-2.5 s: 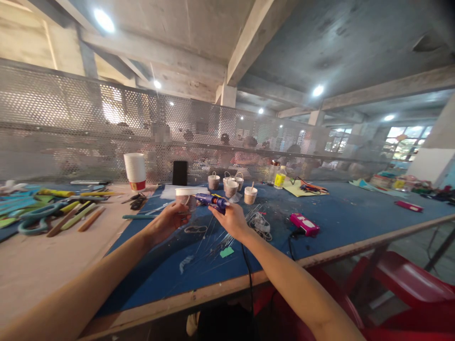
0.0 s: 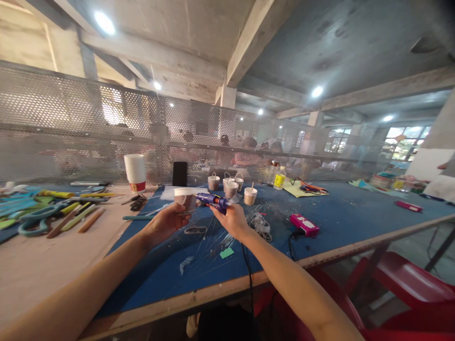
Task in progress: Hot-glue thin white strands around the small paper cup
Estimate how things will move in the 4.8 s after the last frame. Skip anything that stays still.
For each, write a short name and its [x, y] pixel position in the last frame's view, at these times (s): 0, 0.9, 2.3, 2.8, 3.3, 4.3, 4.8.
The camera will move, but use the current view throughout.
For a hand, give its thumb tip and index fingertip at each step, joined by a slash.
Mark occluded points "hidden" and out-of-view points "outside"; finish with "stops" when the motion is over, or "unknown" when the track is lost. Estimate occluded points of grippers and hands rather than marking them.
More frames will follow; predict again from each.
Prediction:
small twine-wrapped paper cup: [183, 198] [184, 197] [184, 198] [186, 200] [189, 200] [193, 201] [191, 203]
blue hot glue gun: [215, 201] [215, 200] [226, 192] [223, 203] [222, 214] hidden hidden
left hand: [186, 210]/[192, 202] [183, 209]/[190, 202] [184, 206]/[190, 199] [186, 204]/[192, 198] [189, 204]/[195, 198] [191, 205]/[200, 201] [199, 210]/[203, 203]
right hand: [212, 208]/[214, 204] [213, 207]/[215, 206] [223, 197]/[226, 201] [221, 207]/[227, 212] [222, 215]/[231, 217] [205, 202]/[207, 201] [204, 200]/[206, 203]

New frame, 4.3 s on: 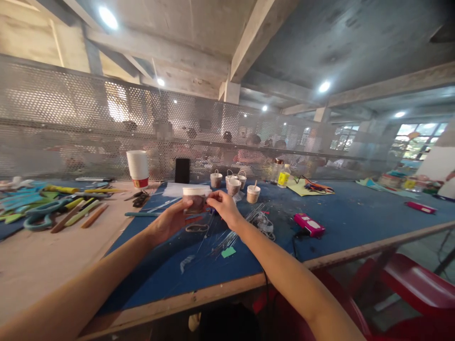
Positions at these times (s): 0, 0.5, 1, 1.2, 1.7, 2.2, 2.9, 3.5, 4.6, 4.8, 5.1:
left hand: [193, 202]/[202, 199] [201, 207]/[205, 201] [200, 208]/[204, 202] [200, 209]/[205, 203] [199, 209]/[204, 202] [199, 210]/[204, 204] [199, 211]/[205, 205] [198, 209]/[204, 204] stops

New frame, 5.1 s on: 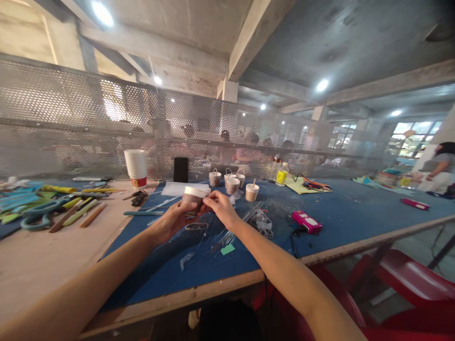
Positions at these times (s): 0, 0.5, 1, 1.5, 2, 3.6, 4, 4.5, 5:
small twine-wrapped paper cup: [193, 199] [194, 200] [193, 198] [194, 197] [194, 200] [191, 198] [188, 196] [179, 190] [184, 193]
left hand: [197, 205]/[202, 204] [198, 205]/[203, 204] [194, 202]/[203, 200] [190, 200]/[200, 200] [197, 203]/[203, 203] [191, 201]/[200, 198] [192, 200]/[198, 197] [180, 195]/[184, 190] [184, 200]/[186, 196]
right hand: [202, 198]/[208, 201] [202, 198]/[209, 201] [200, 200]/[207, 200] [202, 199]/[206, 199] [201, 198]/[205, 200] [202, 199]/[204, 201] [195, 209]/[195, 208] [221, 198]/[224, 201] [225, 212]/[235, 218]

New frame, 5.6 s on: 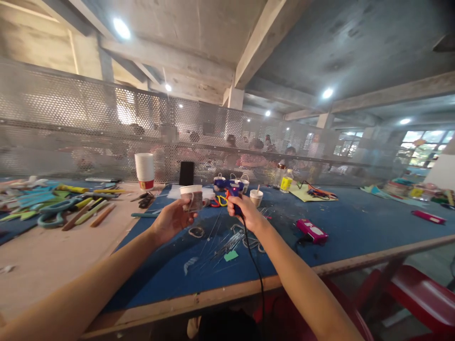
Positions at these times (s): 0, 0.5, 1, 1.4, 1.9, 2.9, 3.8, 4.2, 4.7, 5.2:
blue hot glue gun: [230, 189] [222, 197] [218, 201] stops
right hand: [229, 197]/[228, 200] [216, 205]/[217, 208] [214, 209]/[215, 207] [214, 209]/[216, 204] [214, 209]/[216, 204] [216, 208]/[218, 204] [217, 208]/[220, 205] [217, 207]/[221, 206] [218, 207]/[221, 205] [216, 208]/[218, 201]

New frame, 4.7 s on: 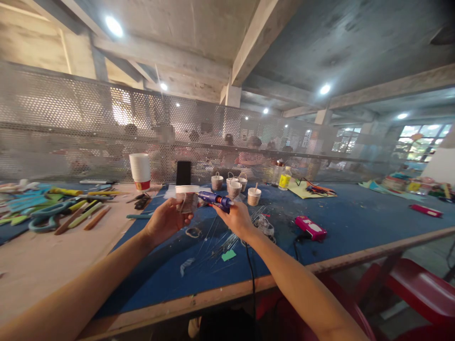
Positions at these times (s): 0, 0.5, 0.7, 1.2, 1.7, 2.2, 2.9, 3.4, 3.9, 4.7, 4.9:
small twine-wrapped paper cup: [186, 199] [187, 200] [189, 200] [188, 200] [186, 197] [186, 197] [188, 197] [190, 197] [192, 200] stops
blue hot glue gun: [216, 200] [216, 202] [215, 202] [215, 202] [227, 190] [228, 198] [223, 212] hidden hidden [214, 214] [214, 214]
left hand: [183, 203]/[194, 197] [187, 204]/[194, 200] [187, 205]/[194, 202] [186, 204]/[194, 199] [181, 201]/[193, 197] [181, 201]/[193, 197] [185, 202]/[196, 196] [192, 204]/[198, 196] [194, 205]/[200, 198] stops
right hand: [215, 207]/[218, 205] [213, 208]/[214, 201] [212, 209]/[214, 201] [213, 208]/[215, 200] [220, 198]/[223, 208] [224, 202]/[226, 206] [222, 215]/[230, 219] [195, 206]/[202, 205] [204, 203]/[207, 203] [209, 195]/[211, 198] [208, 197]/[210, 199]

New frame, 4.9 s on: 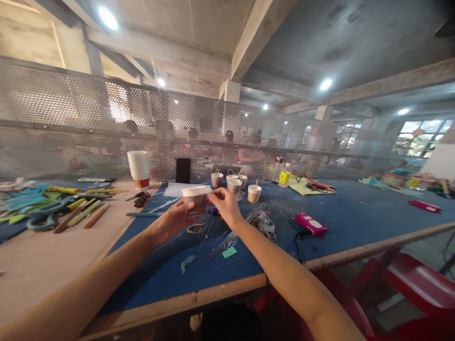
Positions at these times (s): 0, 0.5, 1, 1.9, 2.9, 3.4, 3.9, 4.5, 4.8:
small twine-wrapped paper cup: [195, 200] [194, 200] [194, 199] [194, 201] [195, 201] [194, 201] [193, 201] [188, 197] [184, 195]
right hand: [208, 194]/[210, 196] [208, 195]/[210, 197] [209, 194]/[211, 197] [208, 195]/[210, 198] [207, 196]/[209, 198] [204, 198]/[208, 201] [204, 198]/[208, 201] [200, 205]/[201, 203] [194, 217]/[189, 212]

